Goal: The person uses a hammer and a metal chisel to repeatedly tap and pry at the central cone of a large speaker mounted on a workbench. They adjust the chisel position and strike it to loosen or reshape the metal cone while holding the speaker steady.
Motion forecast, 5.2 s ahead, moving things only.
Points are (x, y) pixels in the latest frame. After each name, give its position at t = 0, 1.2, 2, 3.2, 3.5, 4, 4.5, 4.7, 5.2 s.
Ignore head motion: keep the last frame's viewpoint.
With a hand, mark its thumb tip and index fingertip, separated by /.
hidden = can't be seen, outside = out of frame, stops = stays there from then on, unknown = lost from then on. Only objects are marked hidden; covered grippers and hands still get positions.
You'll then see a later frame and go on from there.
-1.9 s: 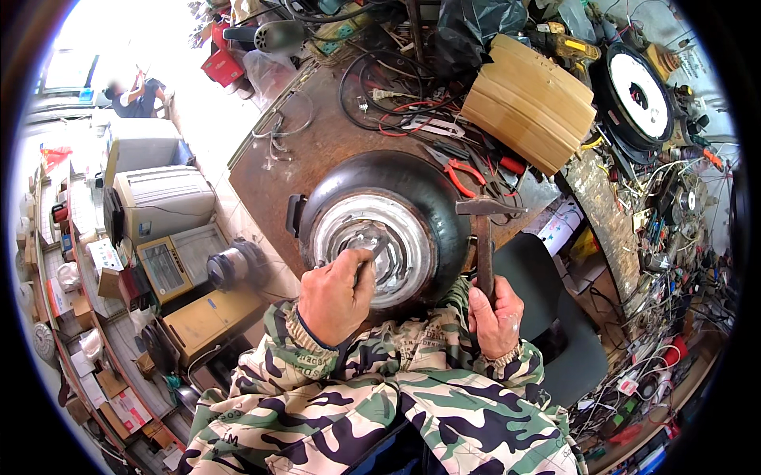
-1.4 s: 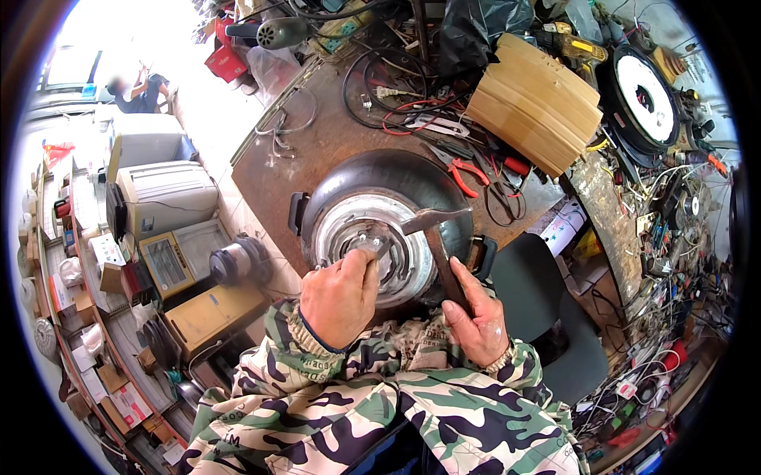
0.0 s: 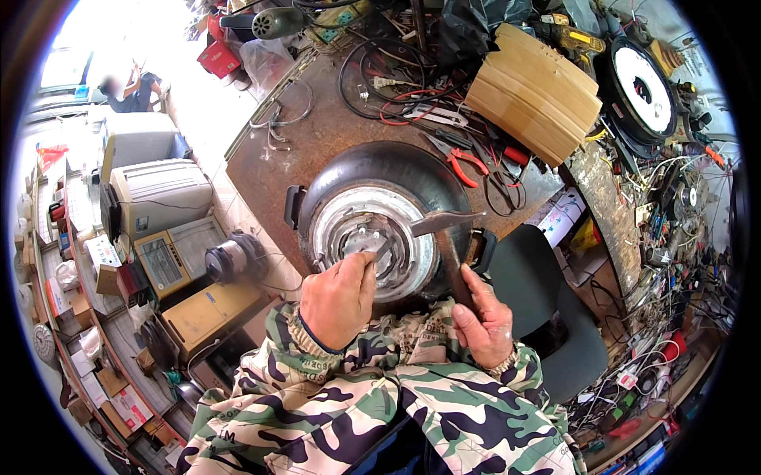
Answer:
hammer with dark wooden handle: (451, 258) (489, 261) (398, 273) (402, 271) (393, 283) (398, 272) stops
thin metal chisel: (375, 256) (352, 267) (303, 203) (319, 205) stops
left hand: (371, 269)/(368, 258) (328, 284)/(337, 274) (311, 230)/(299, 209) (314, 234)/(314, 213) stops
right hand: (455, 311)/(461, 270) (481, 309)/(500, 269) (456, 311)/(404, 289) (467, 288)/(428, 262) (456, 302)/(420, 274) (457, 296)/(431, 267) (458, 298)/(430, 267) (457, 297)/(432, 268) (465, 297)/(435, 264)

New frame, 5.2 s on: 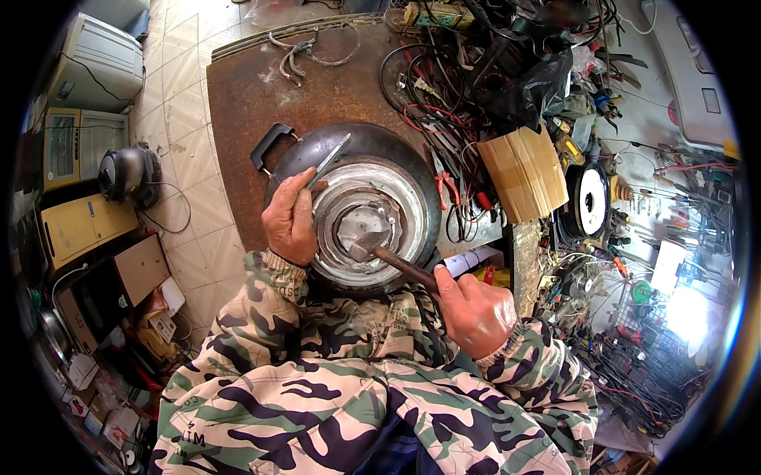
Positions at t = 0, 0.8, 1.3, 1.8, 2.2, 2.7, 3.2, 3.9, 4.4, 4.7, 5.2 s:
hammer with dark wooden handle: (398, 262) (478, 281) (410, 267) (400, 261) (411, 263) (403, 259) (384, 259) (385, 259) (379, 274) (378, 260) (385, 265)
thin metal chisel: (328, 160) (331, 155) (409, 173) stops
left hand: (302, 193)/(311, 172) (299, 181)/(310, 162) (389, 215)/(391, 174) (391, 210)/(391, 168) (394, 211)/(394, 168) (397, 210)/(396, 169) (395, 210)/(397, 169) stops
right hand: (451, 301)/(440, 267) (448, 305)/(453, 302) (399, 303)/(406, 289) (391, 298)/(403, 281) (399, 300)/(410, 284) (396, 294)/(410, 276) (390, 298)/(407, 276) (395, 300)/(407, 278) (387, 299)/(406, 288) (390, 288)/(408, 280) (395, 291)/(411, 280)

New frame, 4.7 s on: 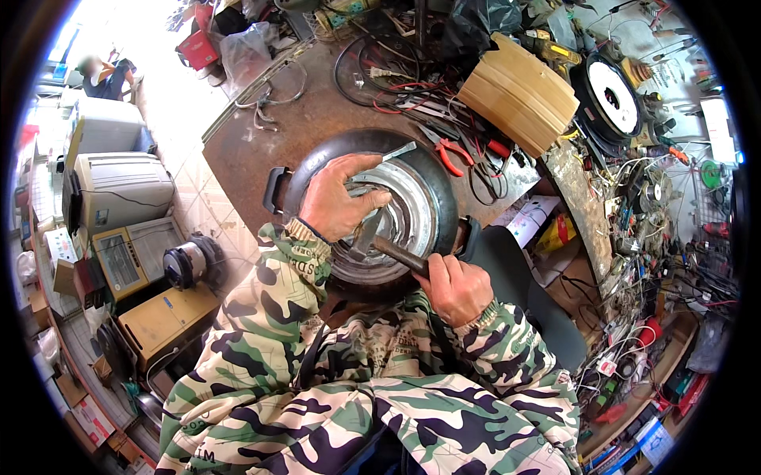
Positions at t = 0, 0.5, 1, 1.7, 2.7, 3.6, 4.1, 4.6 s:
hammer with dark wooden handle: (396, 253) (403, 255) (435, 227) (426, 230) (440, 245) (408, 256) (439, 244) (440, 250)
right hand: (421, 277)/(433, 263) (424, 279)/(436, 262) (438, 258)/(433, 267) (432, 262)/(436, 263) (430, 277)/(440, 271) (421, 284)/(434, 267) (437, 276)/(427, 284) (439, 282)/(430, 290)

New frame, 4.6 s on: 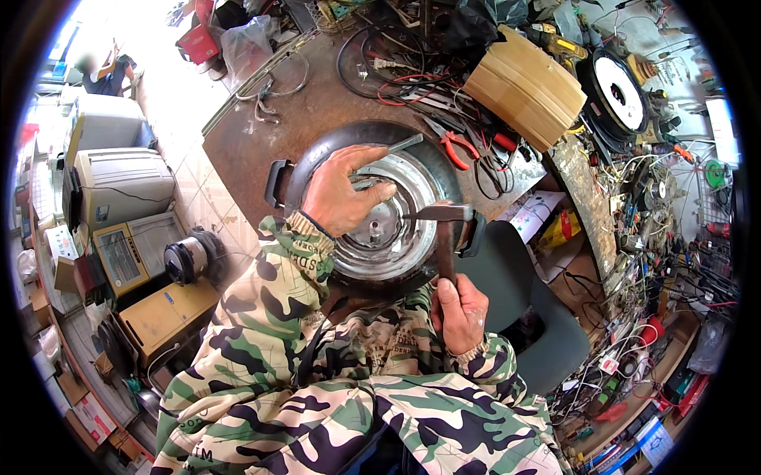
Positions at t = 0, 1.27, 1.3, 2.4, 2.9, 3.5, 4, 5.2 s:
hammer with dark wooden handle: (445, 246) (405, 260) (406, 260) (397, 258) (404, 251) (399, 259) (499, 229) (457, 158)
thin metal chisel: hidden (398, 146) (400, 146) (399, 143) (398, 142) (399, 143) (367, 105) (278, 264)
right hand: (443, 278)/(434, 287) (422, 292)/(435, 275) (423, 292)/(435, 274) (420, 291)/(436, 270) (426, 290)/(441, 270) (422, 295)/(437, 275) (477, 272)/(476, 271) (459, 197)/(466, 195)

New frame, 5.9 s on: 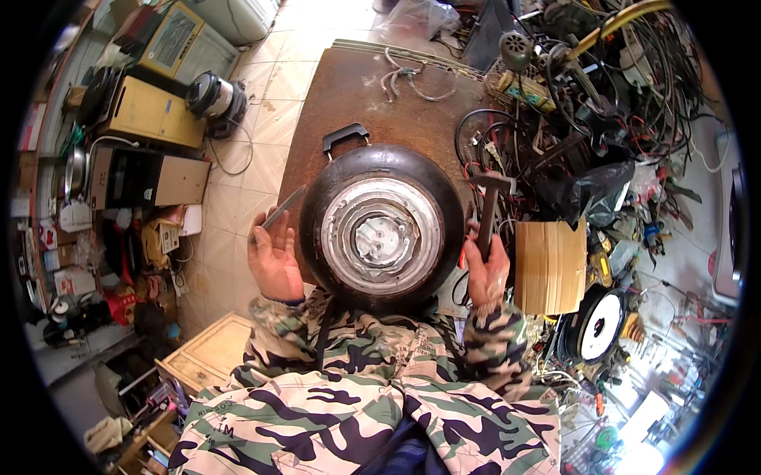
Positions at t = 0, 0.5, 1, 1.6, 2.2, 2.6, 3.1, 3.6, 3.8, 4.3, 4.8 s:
hammer with dark wooden handle: (487, 215) (473, 195) (482, 251) (471, 236) (436, 205) (437, 190) (407, 224) (414, 225) (413, 230) (412, 195) (403, 206)
thin metal chisel: (279, 211) (288, 224) (273, 168) (361, 242) (357, 242) (358, 238) (356, 242) (362, 243) (358, 245) (346, 234) (343, 235)
large round black pan-like body with silver center (speaker): (382, 229) (378, 228) (367, 224) stops
left hand: (254, 230)/(261, 214) (275, 236)/(280, 224) (259, 179)/(265, 167) (362, 260)/(357, 236) (356, 260)/(353, 237) (355, 259)/(353, 238) (356, 260)/(352, 238) (362, 268)/(359, 244) (359, 265)/(356, 243) (348, 254)/(342, 233) (346, 250)/(339, 228)
right hand: (467, 241)/(473, 226) (460, 219)/(461, 204) (466, 276)/(465, 265) (462, 278)/(464, 271) (447, 248)/(446, 209) (444, 239)/(438, 193) (433, 266)/(420, 226) (439, 268)/(429, 220) (440, 273)/(429, 232) (433, 243)/(424, 196) (430, 238)/(415, 197)

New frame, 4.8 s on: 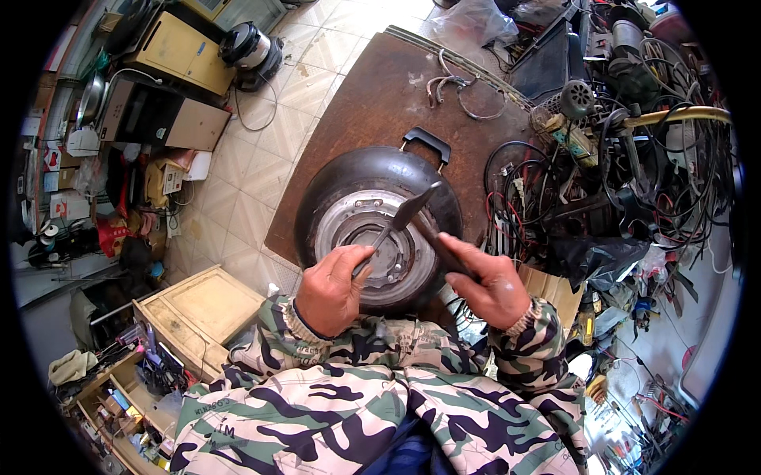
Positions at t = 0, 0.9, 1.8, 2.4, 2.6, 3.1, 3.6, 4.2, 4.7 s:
hammer with dark wooden handle: (434, 237) (433, 214) (410, 235) (412, 240) (410, 239) (421, 231) (412, 242) (458, 239) (432, 254)
thin metal chisel: (370, 252) (353, 253) (352, 253) (355, 256) (354, 256) (351, 253) (354, 256) (372, 260) (366, 264)
left hand: (368, 266)/(369, 244) (353, 272)/(348, 249) (356, 266)/(353, 245) (355, 270)/(353, 250) (356, 270)/(353, 250) (350, 269)/(348, 250) (353, 273)/(349, 252) (367, 278)/(367, 256) (360, 290)/(358, 269)
right hand: (451, 275)/(447, 232) (453, 263)/(446, 215) (441, 279)/(427, 233) (439, 282)/(424, 237) (441, 279)/(424, 234) (446, 277)/(432, 230) (437, 285)/(422, 240) (463, 292)/(468, 244) (442, 299)/(445, 254)

